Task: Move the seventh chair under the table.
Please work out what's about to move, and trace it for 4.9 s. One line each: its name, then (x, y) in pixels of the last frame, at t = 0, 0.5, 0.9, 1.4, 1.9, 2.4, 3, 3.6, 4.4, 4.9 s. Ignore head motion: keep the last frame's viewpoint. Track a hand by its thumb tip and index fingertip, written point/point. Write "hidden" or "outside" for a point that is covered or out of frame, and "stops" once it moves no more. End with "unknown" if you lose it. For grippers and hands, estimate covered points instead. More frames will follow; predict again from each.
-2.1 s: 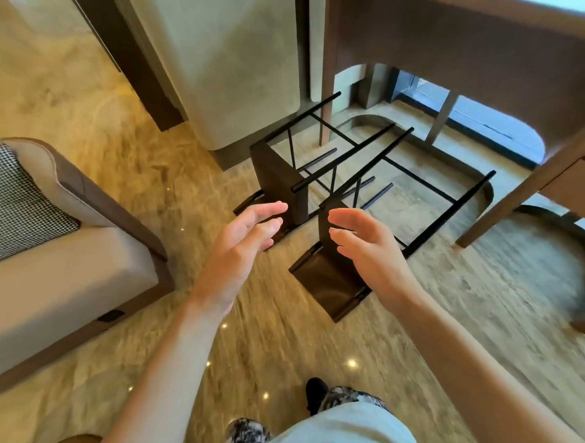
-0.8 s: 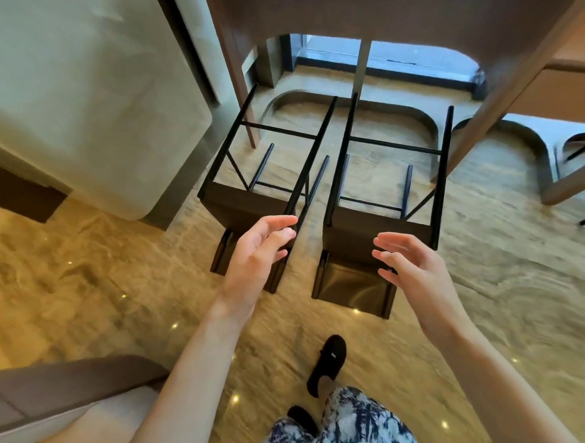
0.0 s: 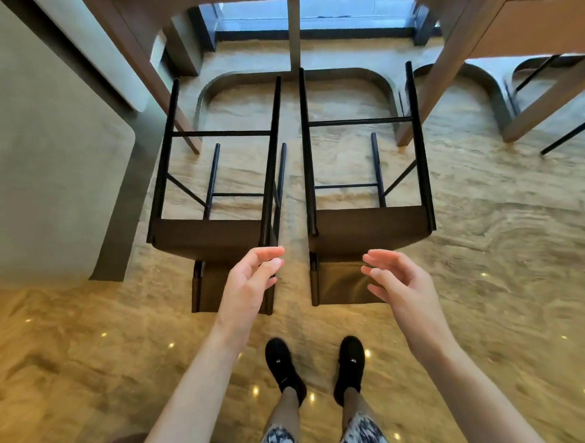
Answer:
brown leather bar chair with black legs: (366, 230) (366, 230) (366, 230) (352, 230) (352, 221) (366, 196) (383, 120) (389, 52) outside outside
left hand: (276, 260)/(288, 251) (313, 286)/(315, 282) (328, 289)/(326, 288) (322, 287)/(313, 287) (316, 286)/(313, 286) (321, 275)/(317, 278) (320, 196)/(307, 199) (316, 90)/(306, 100) (310, 1)/(307, 4) outside
right hand: (373, 270)/(365, 253) (363, 279)/(362, 270) (383, 293)/(383, 286) (386, 293)/(395, 293) (388, 293)/(393, 295) (415, 283)/(421, 289) (461, 198)/(465, 210) (486, 93)/(490, 93) outside outside

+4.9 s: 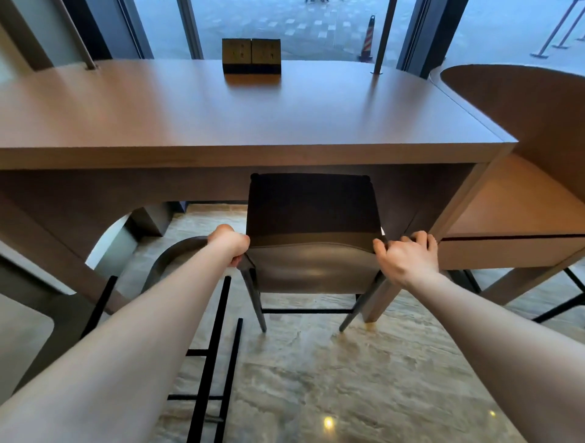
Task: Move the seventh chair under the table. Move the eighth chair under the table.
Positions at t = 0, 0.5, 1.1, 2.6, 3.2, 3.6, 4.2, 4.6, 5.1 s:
left hand: (238, 243)/(235, 243) (237, 216)/(230, 214) (241, 206)/(233, 207) (253, 228)/(246, 229) (278, 228)/(288, 226) (187, 310)/(206, 291) outside unknown
right hand: (379, 239)/(386, 260) (382, 237)/(382, 232) (386, 217)/(396, 205) (386, 231)/(392, 228) (349, 234)/(343, 237) (293, 312)/(282, 302) outside unknown

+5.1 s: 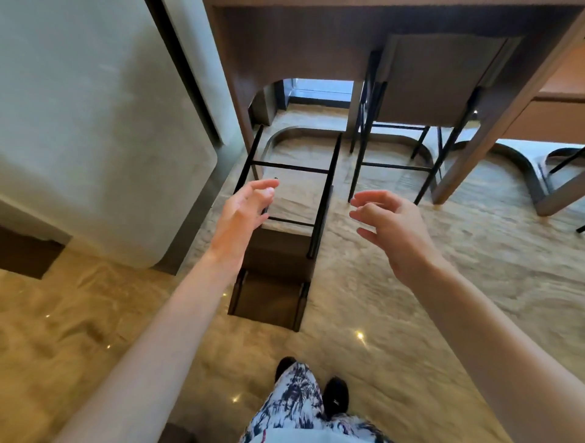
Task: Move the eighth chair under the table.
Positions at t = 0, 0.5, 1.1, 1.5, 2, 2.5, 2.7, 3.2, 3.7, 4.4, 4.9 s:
brown leather bar chair with black legs: (277, 254) (277, 254) (277, 254) (277, 254) (277, 254) (277, 254) (276, 273) (281, 272) (282, 261) (272, 212) (268, 154)
left hand: (270, 191)/(280, 182) (180, 196)/(198, 191) (177, 213)/(189, 211) (208, 241)/(217, 243) (238, 284)/(240, 289) (245, 301)/(237, 301) (243, 304)/(236, 303) (240, 295)/(234, 298) (237, 294)/(231, 300) (212, 259)/(201, 265) (194, 197)/(189, 192)
right hand: (358, 211)/(351, 198) (263, 211)/(260, 198) (235, 231)/(238, 221) (253, 264)/(255, 258) (272, 304)/(273, 300) (286, 320)/(289, 317) (288, 321)/(296, 319) (295, 318)/(301, 318) (297, 315)/(302, 318) (290, 284)/(296, 291) (294, 217)/(289, 219)

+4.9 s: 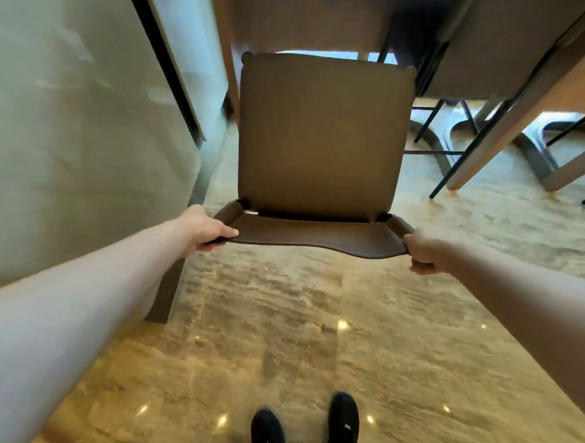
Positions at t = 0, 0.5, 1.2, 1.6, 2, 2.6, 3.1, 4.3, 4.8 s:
brown leather bar chair with black legs: (320, 151) (321, 110) (326, 55) (325, 48) (323, 42) (321, 29) (326, 19) (326, 21) (327, 28)
left hand: (237, 232)/(224, 225) (243, 143)/(228, 145) (257, 23)/(249, 19) (257, 4)/(246, 6) outside outside/(253, 0) outside/(255, 1) (272, 54)/(264, 66) unknown
right hand: (413, 247)/(410, 251) (420, 166)/(423, 159) (411, 39)/(415, 26) (411, 26)/(407, 11) (388, 7)/(399, 2) outside/(400, 11) outside/(403, 6) (378, 66)/(382, 72) (382, 60)/(384, 68)

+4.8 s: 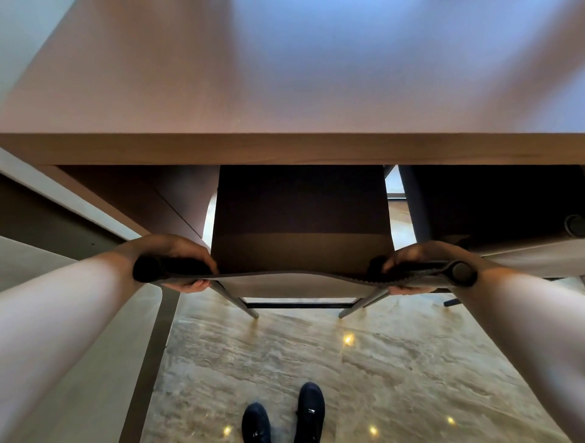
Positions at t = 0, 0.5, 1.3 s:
brown leather bar chair with black legs: (302, 239) (303, 235) (312, 270)
right hand: (387, 282)/(390, 284) (385, 276)/(386, 281) (544, 328)/(523, 321)

